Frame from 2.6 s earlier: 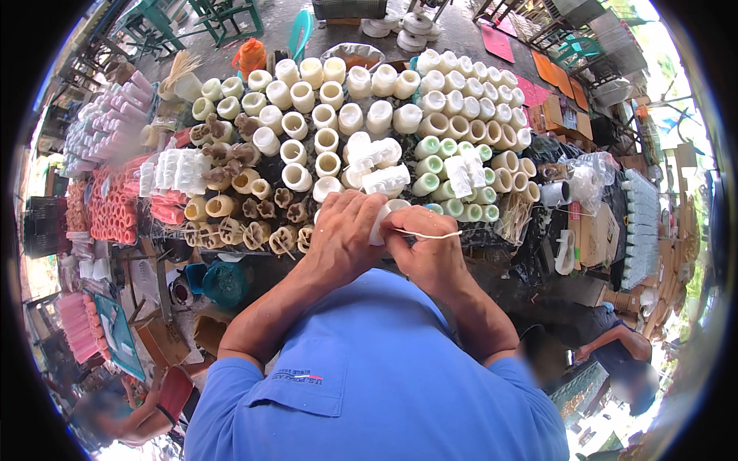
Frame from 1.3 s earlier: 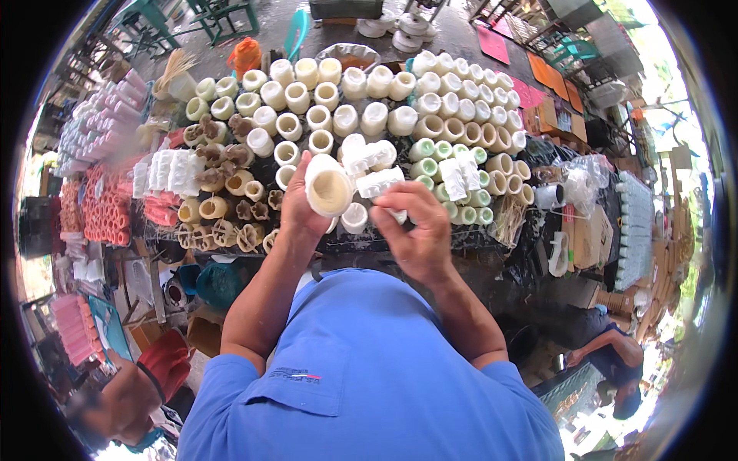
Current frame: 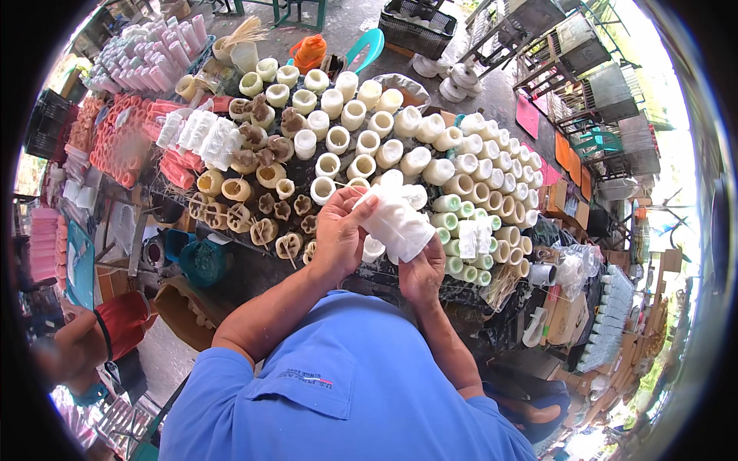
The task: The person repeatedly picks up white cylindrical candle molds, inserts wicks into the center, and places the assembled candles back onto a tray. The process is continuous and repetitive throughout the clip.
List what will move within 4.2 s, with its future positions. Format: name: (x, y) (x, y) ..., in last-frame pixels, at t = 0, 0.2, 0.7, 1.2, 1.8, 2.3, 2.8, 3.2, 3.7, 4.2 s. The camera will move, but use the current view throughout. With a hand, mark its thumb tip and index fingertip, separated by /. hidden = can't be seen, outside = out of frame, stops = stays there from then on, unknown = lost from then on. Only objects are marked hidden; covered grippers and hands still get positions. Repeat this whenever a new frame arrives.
white cylindrical candle mold: (394, 222) (384, 216) (367, 218) (328, 211) (292, 158) (294, 168) (302, 167) stops
white cylindrical candle mold: (304, 144) (304, 144) (304, 144) (304, 144) (304, 144) (304, 144) (304, 144) (304, 144) (304, 145) (406, 232)
left hand: (369, 198)/(366, 190) (356, 189)/(356, 187) (329, 204)/(337, 200) (299, 214)/(301, 213) (263, 168)/(256, 158) (267, 196)/(262, 188) (299, 167)/(296, 170) (299, 171)/(296, 167) (300, 170)/(295, 150) (342, 224)/(343, 217)
right hand: (410, 242)/(419, 218) (417, 239)/(418, 233) (374, 250)/(398, 207) (337, 228)/(352, 198) (312, 165)/(303, 151) (309, 175)/(304, 161) (308, 180)/(306, 175) (314, 148)/(307, 137) (317, 144)/(314, 139) (409, 250)/(429, 224)

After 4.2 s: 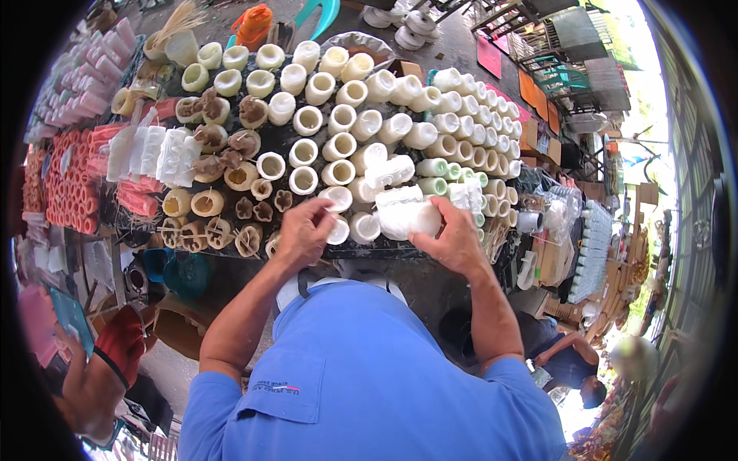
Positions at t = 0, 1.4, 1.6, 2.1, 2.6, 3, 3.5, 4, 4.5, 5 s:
white cylindrical candle mold: (408, 218) (398, 223) (402, 223) (408, 231) (404, 230) (396, 229) (430, 225) (480, 230) (491, 235) (471, 224)
white sculpted candle: hidden hidden hidden hidden hidden hidden (426, 253) (467, 264) (477, 273) (457, 265)
left hand: (334, 216)/(332, 208) (376, 214)/(379, 225) (379, 213)/(375, 222) (406, 226)/(396, 213) (385, 219)/(386, 228) (382, 219)/(375, 227) (412, 226)/(417, 211) (473, 250)/(464, 199) (472, 244)/(477, 217) (449, 198)/(458, 204)
right hand: (414, 236)/(428, 203) (415, 216)/(408, 225) (419, 213)/(414, 223) (419, 217)/(406, 221) (421, 215)/(413, 224) (410, 217)/(409, 223) (447, 226)/(435, 227) (498, 245)/(477, 200) (501, 267)/(495, 217) (495, 226)/(474, 222)

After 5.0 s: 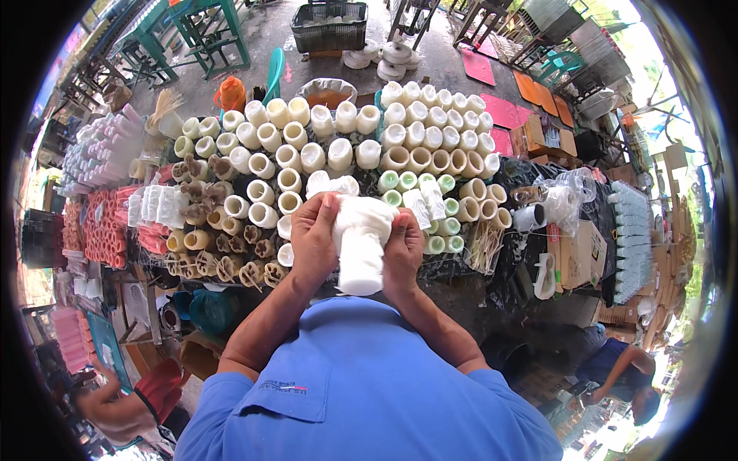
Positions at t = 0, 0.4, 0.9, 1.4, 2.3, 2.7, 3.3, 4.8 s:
white cylindrical candle mold: (363, 218) (376, 214) (374, 209) (373, 209) (338, 218) (303, 201) (286, 253) (378, 236)
white sculpted candle: (361, 265) (371, 256) (363, 259) (381, 260) (356, 263) (355, 263) (462, 217) (452, 213)
left hand: (328, 196)/(348, 201) (342, 215)/(360, 200) (338, 196)/(355, 187) (330, 188)/(357, 195) (337, 202)/(331, 201) (307, 181)/(295, 178) (268, 240)/(276, 238) (376, 264)/(376, 243)
right hand: (405, 216)/(381, 218) (409, 206)/(390, 212) (397, 228)/(395, 195) (408, 217)/(382, 205) (344, 270)/(334, 239) (363, 295)/(339, 254) (448, 222)/(472, 208) (377, 239)/(388, 224)

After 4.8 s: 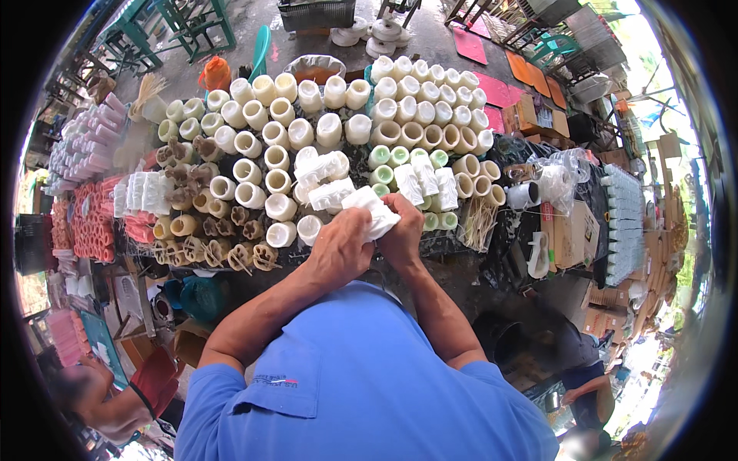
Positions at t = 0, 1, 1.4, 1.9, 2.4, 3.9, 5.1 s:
white cylindrical candle mold: (370, 212) (334, 183) (213, 154) (299, 215) (313, 230) (363, 224) (321, 219)
thin white wick: hidden hidden hidden hidden (470, 230) (387, 241) (356, 208)
left hand: (369, 241)/(369, 219) (322, 184)/(323, 169) (195, 154)/(203, 143) (306, 245)/(302, 205) (329, 250)/(321, 219) (377, 260)/(387, 214) (329, 235)/(322, 202)
right hand: (370, 215)/(380, 200) (342, 185)/(352, 180) (266, 166)/(278, 156) (281, 208)/(295, 197) (466, 231)/(470, 237) (393, 248)/(391, 248) (342, 226)/(345, 223)

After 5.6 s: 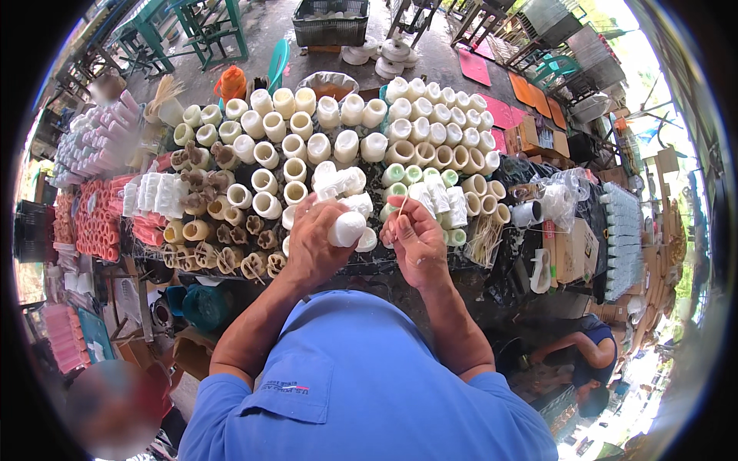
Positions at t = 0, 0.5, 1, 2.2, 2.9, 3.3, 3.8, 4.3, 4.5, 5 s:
white cylindrical candle mold: (346, 228) (347, 243) (351, 245) (355, 244) (362, 244) (358, 234) (318, 212) (346, 204) (347, 203) (364, 196)
thin white wick: (402, 205) (428, 274) (422, 280) (406, 255) (408, 252) (407, 251) (352, 203) (304, 162) hidden hidden
left hand: (355, 236)/(346, 214) (361, 253)/(353, 234) (359, 252)/(354, 237) (365, 253)/(355, 223) (368, 254)/(364, 220) (370, 244)/(360, 212) (299, 183)/(331, 185) (316, 180)/(334, 177) (320, 177)/(337, 177) (338, 176)/(346, 167)
right hand: (400, 215)/(392, 213) (372, 246)/(377, 241) (373, 253)/(376, 247) (361, 246)/(362, 241) (371, 249)/(371, 244) (371, 245)/(371, 233) (339, 233)/(341, 222) (340, 208)/(340, 198) (338, 209)/(334, 197) (357, 214)/(364, 201)

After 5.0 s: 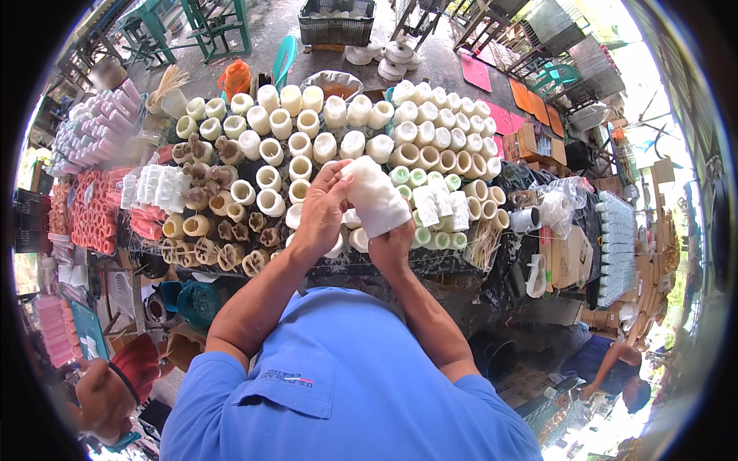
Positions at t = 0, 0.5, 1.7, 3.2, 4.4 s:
white cylindrical candle mold: (376, 197) (373, 224) (248, 164) stops
white cylindrical candle mold: (249, 144) (249, 144) (249, 144) (370, 221) (368, 239)
left hand: (350, 176)/(357, 167) (349, 201)/(353, 190) (243, 177)/(243, 153) (286, 205)/(287, 194) (358, 232)/(358, 232)
right hand: (365, 215)/(373, 202) (382, 252)/(374, 231) (256, 169)/(251, 153) (366, 229)/(381, 201) (379, 228)/(376, 238)

